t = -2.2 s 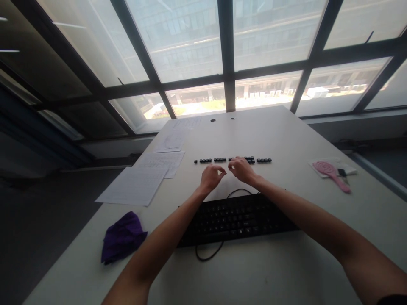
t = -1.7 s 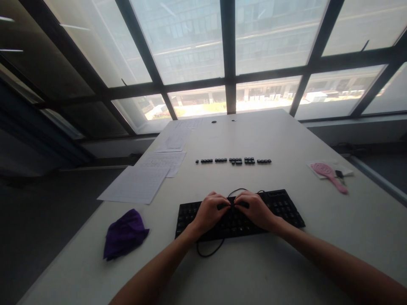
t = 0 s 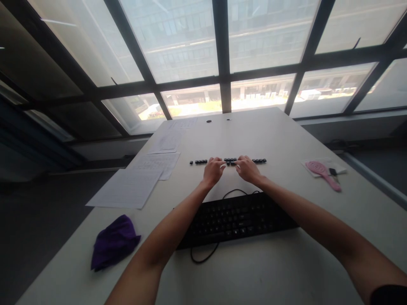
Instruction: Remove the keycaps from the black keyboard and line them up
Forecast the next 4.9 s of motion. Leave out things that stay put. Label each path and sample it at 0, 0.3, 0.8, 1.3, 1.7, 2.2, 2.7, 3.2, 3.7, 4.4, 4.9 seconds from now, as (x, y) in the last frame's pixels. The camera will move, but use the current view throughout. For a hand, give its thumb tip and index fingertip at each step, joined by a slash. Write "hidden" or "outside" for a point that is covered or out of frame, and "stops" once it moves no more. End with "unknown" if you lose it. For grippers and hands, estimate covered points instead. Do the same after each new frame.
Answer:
small black keycap: (228, 164) (228, 163) (230, 169) (235, 206) (234, 206) (235, 206) (235, 206) (236, 205) hidden hidden hidden
wide black keycap: (233, 164) (233, 164) (236, 168) (243, 204) (243, 204) (242, 204) (242, 205) (245, 203) hidden hidden hidden
small black keycap: (241, 163) (241, 163) (241, 163) (241, 163) (241, 163) (241, 163) (241, 163) (241, 163) (241, 161) (246, 177) (252, 202)
small black keycap: (245, 163) (245, 163) (245, 163) (245, 163) (245, 163) (245, 163) (245, 163) (245, 163) (246, 161) (251, 174) (259, 200)
left hand: (225, 166)/(227, 163) (228, 164)/(229, 165) (230, 170)/(231, 170) (235, 208)/(237, 207) (235, 207)/(237, 208) (236, 207)/(238, 207) (237, 207)/(238, 208) (236, 205)/(239, 204) (242, 164)/(243, 162) (247, 178)/(247, 178) (253, 203)/(255, 202)
right hand: (237, 166)/(234, 165) (235, 163)/(235, 166) (237, 169)/(235, 170) (243, 205)/(241, 206) (244, 204)/(242, 210) (247, 207)/(241, 209) (247, 208)/(241, 209) (246, 203)/(243, 204) (247, 163)/(245, 163) (251, 174)/(250, 176) (259, 200)/(257, 203)

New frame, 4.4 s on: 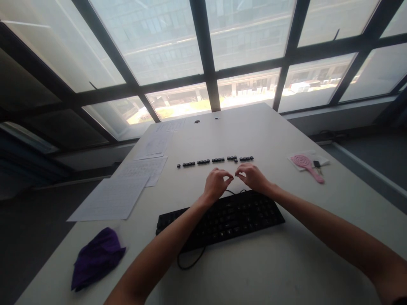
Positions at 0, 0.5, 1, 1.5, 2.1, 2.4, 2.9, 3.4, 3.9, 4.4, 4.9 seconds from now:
small black keycap: (232, 178) (237, 204) (237, 202) (237, 203) (237, 203) (238, 203) (236, 203) (237, 202) (238, 205) hidden hidden
small black keycap: (237, 175) (243, 201) (242, 201) (242, 201) (241, 202) (241, 202) (241, 202) (242, 202) (243, 203) hidden hidden
left hand: (233, 179)/(234, 178) (239, 204)/(241, 203) (239, 205)/(242, 204) (239, 205)/(241, 204) (239, 204)/(241, 204) (239, 203)/(240, 203) (238, 203)/(240, 203) (238, 202)/(241, 203) (240, 207)/(243, 209) (232, 171)/(234, 168) (237, 162)/(239, 163)
right hand: (237, 175)/(236, 177) (244, 201)/(242, 204) (243, 202)/(241, 205) (244, 203)/(242, 207) (245, 203)/(242, 207) (245, 203)/(241, 207) (245, 203)/(241, 207) (246, 203)/(241, 208) (247, 201)/(243, 208) (248, 165)/(244, 164) (241, 160)/(241, 163)

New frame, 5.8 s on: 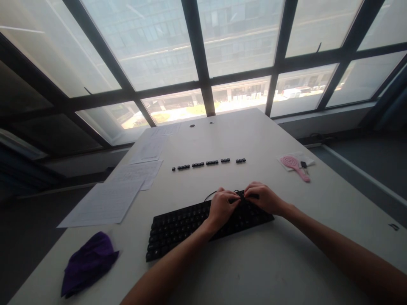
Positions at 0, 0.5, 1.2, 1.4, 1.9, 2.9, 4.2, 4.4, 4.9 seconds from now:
small black keycap: (238, 161) (238, 161) (238, 161) (238, 161) (238, 161) (236, 165) (251, 194) stops
small black keycap: (244, 160) (244, 160) (244, 160) (244, 160) (244, 160) (245, 161) (255, 190) stops
left hand: (240, 200)/(242, 199) (241, 201)/(242, 203) (240, 203)/(244, 204) (240, 204)/(244, 206) (237, 164)/(239, 159) (237, 168)/(239, 164) (252, 196)/(255, 197) stops
right hand: (247, 197)/(245, 200) (248, 197)/(245, 202) (252, 199)/(247, 205) (252, 200)/(246, 206) (246, 161)/(243, 159) (245, 163)/(241, 162) (261, 195)/(257, 200) (259, 195)/(256, 199) (259, 199)/(254, 199)

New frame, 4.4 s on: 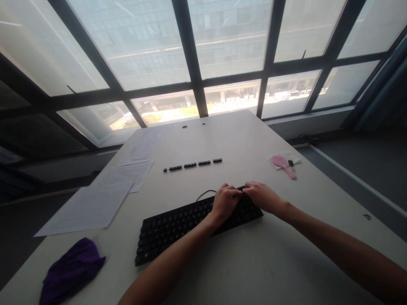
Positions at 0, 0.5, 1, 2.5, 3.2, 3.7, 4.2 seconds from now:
left hand: (242, 195)/(245, 195) (242, 195)/(245, 195) (242, 194)/(244, 193) (242, 194)/(244, 194) (243, 195)/(243, 197) (244, 197)/(241, 201) (206, 194)/(210, 191)
right hand: (249, 193)/(247, 198) (249, 197)/(244, 197) (250, 190)/(247, 189) (255, 195)/(247, 197) (255, 195)/(247, 197) (255, 194)/(248, 199) (260, 189)/(251, 187)

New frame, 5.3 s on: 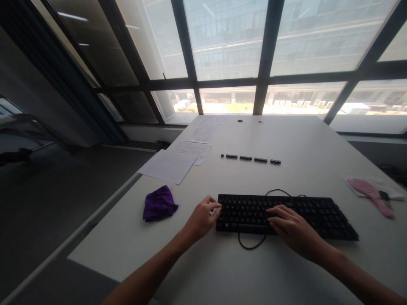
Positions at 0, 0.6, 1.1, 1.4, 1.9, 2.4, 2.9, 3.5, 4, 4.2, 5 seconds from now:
small black keycap: (222, 156) (222, 155) (219, 158) (221, 187) (221, 195) stops
small black keycap: (227, 156) (227, 155) (224, 155) (228, 185) (229, 195) stops
left hand: (220, 208)/(223, 205) (221, 157)/(223, 152) (220, 158)/(222, 157) (221, 188)/(223, 186) (222, 197)/(224, 194) (223, 196)/(224, 194) (224, 198)/(227, 198) (219, 198)/(225, 198) (220, 197)/(225, 199) (220, 199)/(226, 199) (220, 201)/(225, 200)
right hand: (273, 224)/(266, 224) (228, 156)/(227, 156) (224, 155)/(223, 156) (227, 184)/(226, 185) (230, 197)/(229, 198) (230, 196)/(229, 200) (230, 196)/(228, 201) (234, 198)/(227, 201) stops

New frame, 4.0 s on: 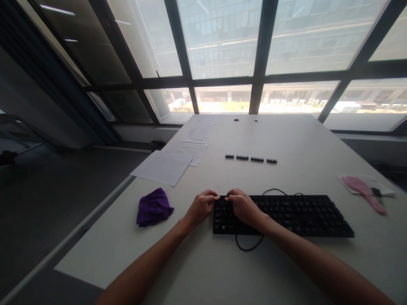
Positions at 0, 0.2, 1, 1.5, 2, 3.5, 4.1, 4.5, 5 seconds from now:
left hand: (217, 199)/(223, 201) (217, 201)/(223, 201) (217, 203)/(222, 202) (213, 198)/(218, 189) (214, 200)/(221, 198) (206, 198)/(219, 192) (212, 183)/(218, 179) (225, 156)/(226, 152) (226, 159)/(226, 156)
right hand: (232, 199)/(224, 203) (231, 199)/(224, 203) (231, 199)/(224, 204) (233, 199)/(225, 203) (232, 200)/(225, 203) (236, 200)/(226, 202) (237, 195)/(227, 192) (235, 156)/(233, 155) (228, 157)/(227, 158)

